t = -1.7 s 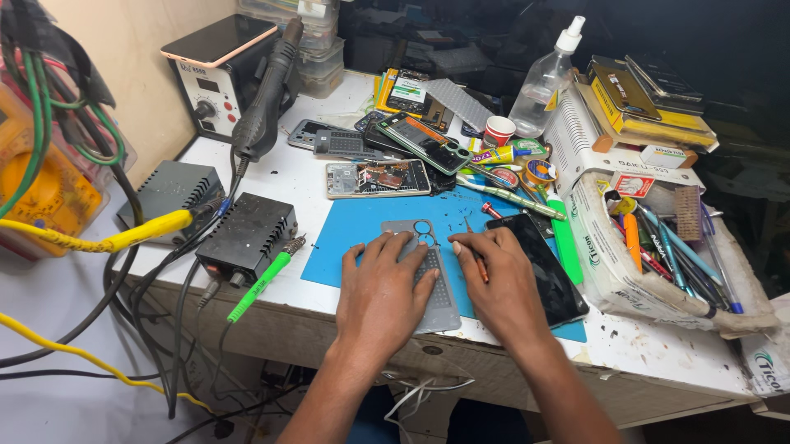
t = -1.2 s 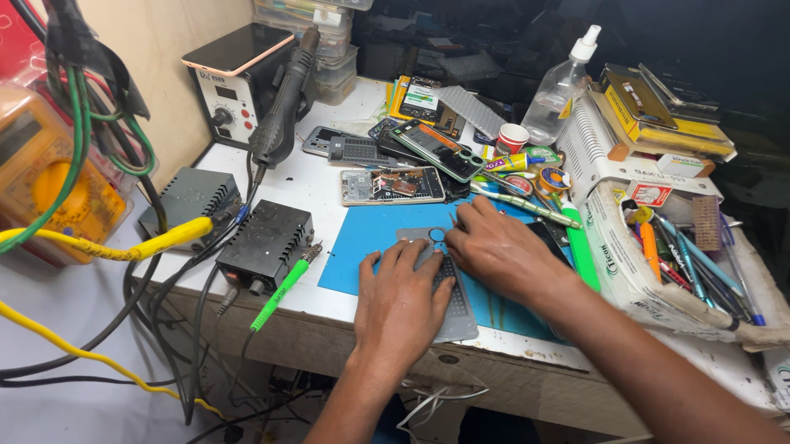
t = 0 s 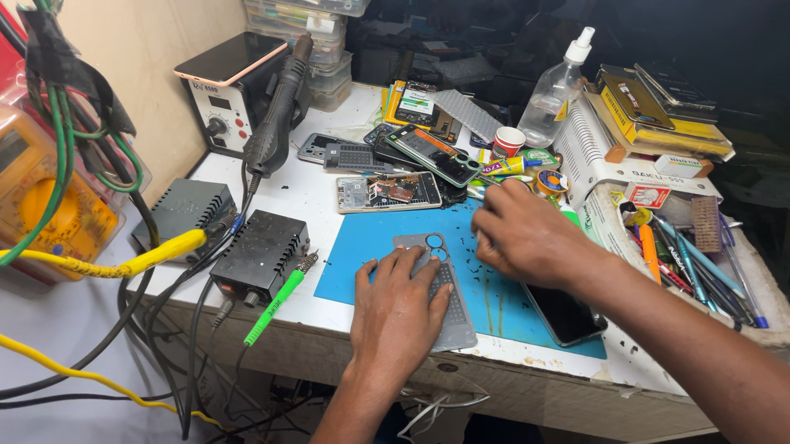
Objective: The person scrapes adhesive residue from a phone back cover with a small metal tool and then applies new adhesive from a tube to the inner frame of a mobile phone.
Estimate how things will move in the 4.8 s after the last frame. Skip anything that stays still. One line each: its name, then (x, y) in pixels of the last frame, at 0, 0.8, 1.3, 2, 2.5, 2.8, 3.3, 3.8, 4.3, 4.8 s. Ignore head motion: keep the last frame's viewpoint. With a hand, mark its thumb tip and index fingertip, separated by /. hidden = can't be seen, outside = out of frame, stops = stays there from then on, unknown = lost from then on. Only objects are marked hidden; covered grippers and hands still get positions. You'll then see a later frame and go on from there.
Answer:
copper-handled craft knife: hidden hidden (468, 253) (468, 252) (473, 251) (473, 251) (532, 260) (605, 271) (656, 342) (660, 337)
right hand: (479, 242)/(484, 228) (478, 244)/(496, 230) (454, 260)/(450, 250) (449, 259)/(448, 247) (454, 263)/(452, 252) (448, 258)/(448, 245) (477, 187)/(482, 183) (571, 264)/(579, 259) (632, 333)/(639, 331) (632, 326)/(652, 331)

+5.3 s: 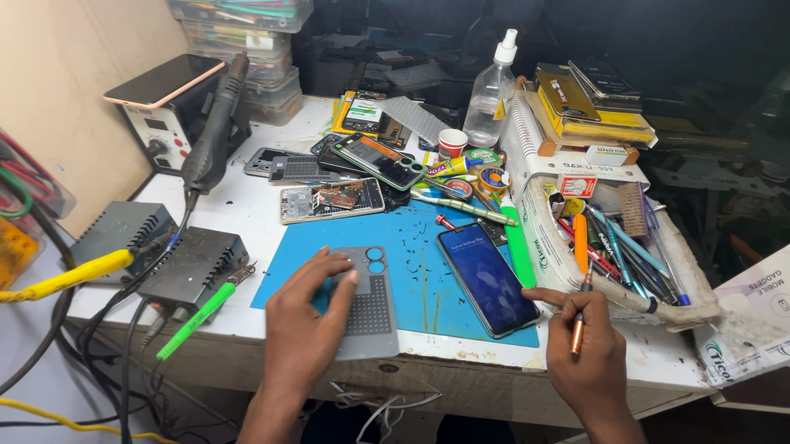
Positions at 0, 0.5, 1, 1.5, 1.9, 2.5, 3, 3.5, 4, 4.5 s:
gray phone back cover: (364, 301) (355, 314) (358, 315) (371, 337) (373, 339) (385, 348) (358, 352) (338, 393) (329, 381) (324, 218)
copper-handled craft knife: (580, 318) (578, 318) (581, 321) (462, 281) (440, 290) (463, 250) (490, 300) (434, 362) (460, 327) (417, 263)
left hand: (351, 279)/(350, 268) (290, 347)/(280, 359) (351, 339)/(364, 360) (366, 373)/(372, 370) (365, 378)/(368, 367) (364, 381)/(363, 367) (305, 359)/(313, 357) (299, 357)/(301, 370) (280, 345)/(280, 371) (295, 225)/(306, 227)
right hand: (558, 313)/(573, 315) (559, 311)/(570, 313) (542, 299)/(566, 306) (408, 286)/(441, 280) (403, 296)/(426, 287) (407, 265)/(442, 253) (443, 296)/(470, 295) (400, 374)/(409, 365) (424, 336)/(445, 326) (383, 273)/(395, 267)

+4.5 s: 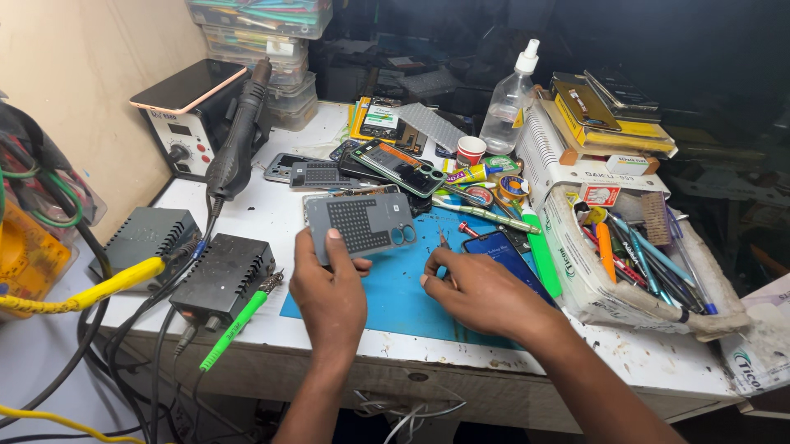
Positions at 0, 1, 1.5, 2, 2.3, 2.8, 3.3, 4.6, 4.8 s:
gray phone back cover: (360, 224) (381, 236) (385, 240) (387, 293) (399, 290) (395, 278) stops
copper-handled craft knife: (449, 269) hidden hidden (361, 240) (361, 240) (361, 240) (361, 240) hidden hidden
green phone with exposed battery: (397, 168) (389, 162) (404, 151) (466, 164) (486, 197) (443, 283) (418, 275) (384, 196) (386, 199)
yellow glue tube: (467, 175) (467, 175) (467, 175) (467, 175) (467, 175) (467, 175) (467, 175) (463, 154) (452, 144)
left hand: (334, 231)/(342, 233) (348, 241)/(344, 233) (349, 241)/(311, 215) (368, 329)/(319, 309) (406, 332)/(337, 308) (341, 275)/(418, 278) (427, 291)/(456, 276) (385, 189)/(344, 153) (381, 169)/(397, 174)
right hand: (420, 280)/(428, 273) (404, 195)/(409, 153) (414, 183)/(416, 134) (493, 216)/(478, 138) (521, 259)/(491, 167) (503, 316)/(439, 230) (555, 216)/(531, 186) (477, 165)/(494, 152) (467, 165)/(485, 152)

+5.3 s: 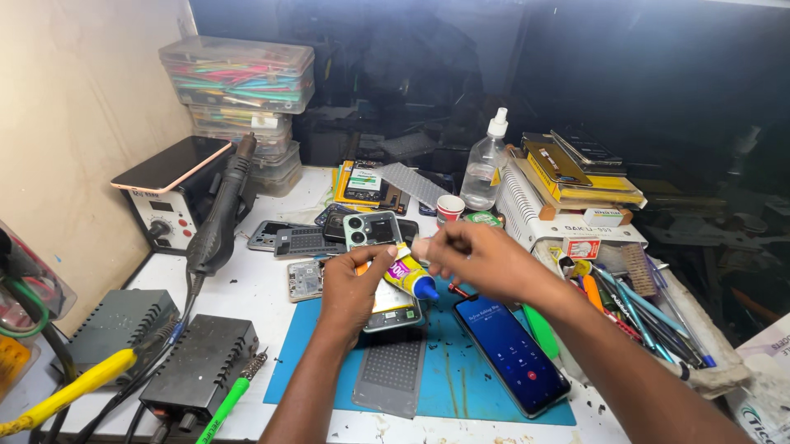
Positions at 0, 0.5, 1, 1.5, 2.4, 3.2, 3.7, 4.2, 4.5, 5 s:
green phone with exposed battery: (384, 271) (385, 268) (394, 282) (367, 266) (351, 268) (383, 270) (402, 256) (410, 264) stops
yellow glue tube: (405, 271) (415, 268) (430, 271) (393, 246) (369, 236) (473, 191) (471, 193) (421, 194) (417, 197) (415, 197)
blue glue tube cap: (426, 290) (437, 283) (465, 289) (426, 247) hidden hidden hidden hidden hidden hidden
left hand: (394, 252)/(400, 251) (401, 258)/(402, 247) (413, 260)/(416, 270) (374, 241)/(378, 249) (346, 236)/(352, 246) (390, 266)/(345, 220) (348, 215)/(412, 212) (358, 213)/(423, 220) stops
right hand: (418, 249)/(427, 261) (402, 243)/(406, 247) (413, 249)/(404, 238) (425, 238)/(447, 265) (442, 241)/(437, 224) (492, 181)/(485, 164) (485, 189)/(474, 174) (453, 189)/(430, 173) (445, 188)/(424, 179) (443, 187)/(423, 183)

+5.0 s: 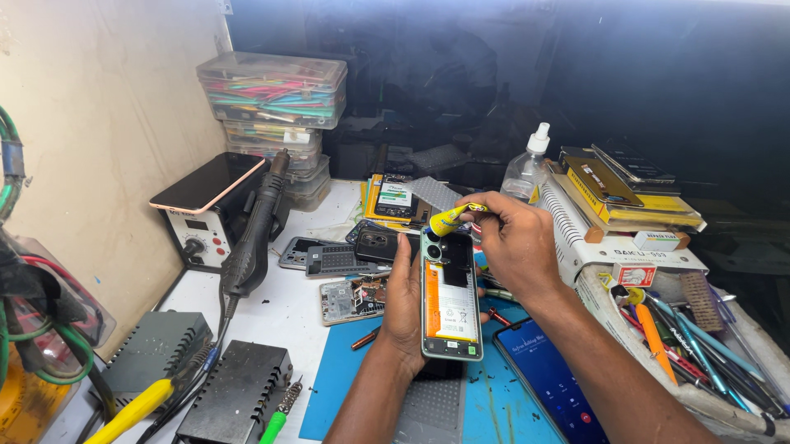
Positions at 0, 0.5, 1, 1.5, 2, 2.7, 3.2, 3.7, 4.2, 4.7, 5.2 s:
green phone with exposed battery: (449, 295) (448, 294) (445, 294) (443, 294) (440, 290) (435, 289) (433, 290) (435, 289) (437, 289) (440, 290) (444, 292)
yellow glue tube: (451, 220) (448, 236) (445, 255) (445, 274) (446, 295) (448, 327) (472, 334) (507, 330) (507, 313) (495, 279) (491, 247)
left hand: (397, 237)/(465, 248) (394, 238)/(461, 245) (390, 238)/(456, 241) (389, 238)/(454, 238) (386, 237)/(447, 236) (379, 237)/(444, 240) (375, 241)/(443, 245) (374, 241)/(440, 240) (376, 239)/(445, 242) (382, 239)/(451, 242) (389, 239)/(457, 246)
right hand: (482, 211)/(461, 206) (481, 222)/(456, 217) (483, 247)/(457, 234) (485, 266)/(457, 253) (487, 287)/(460, 273) (487, 318)/(463, 305) (514, 330)/(489, 310) (554, 329)/(524, 308) (547, 309)/(522, 291) (536, 269)/(513, 254) (530, 235)/(506, 222)

